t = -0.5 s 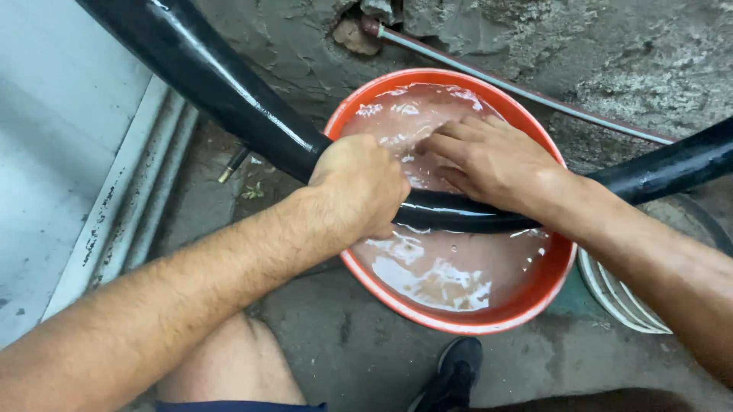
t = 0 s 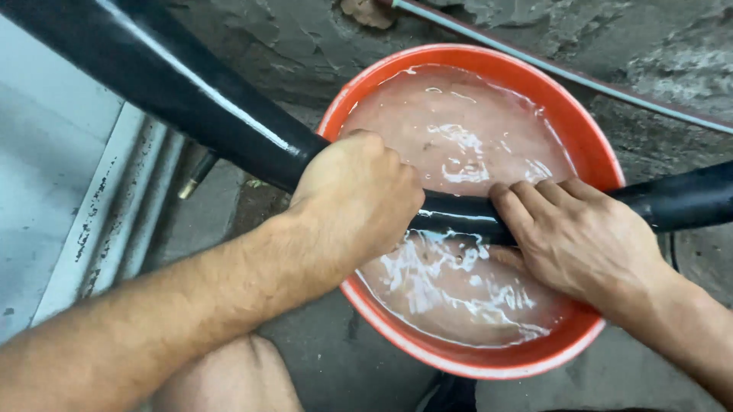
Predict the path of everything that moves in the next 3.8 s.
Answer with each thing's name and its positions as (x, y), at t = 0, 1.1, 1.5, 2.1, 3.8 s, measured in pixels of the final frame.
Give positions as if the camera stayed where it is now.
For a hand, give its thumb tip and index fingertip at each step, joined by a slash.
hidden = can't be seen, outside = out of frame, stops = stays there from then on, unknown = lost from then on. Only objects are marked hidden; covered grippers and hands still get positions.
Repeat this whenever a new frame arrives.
black rubber inner tube: (456, 215) (178, 126) hidden hidden hidden
left hand: (397, 209)/(383, 214) (504, 216)/(507, 189) unknown
right hand: (488, 249)/(505, 190) (710, 216)/(665, 186) unknown

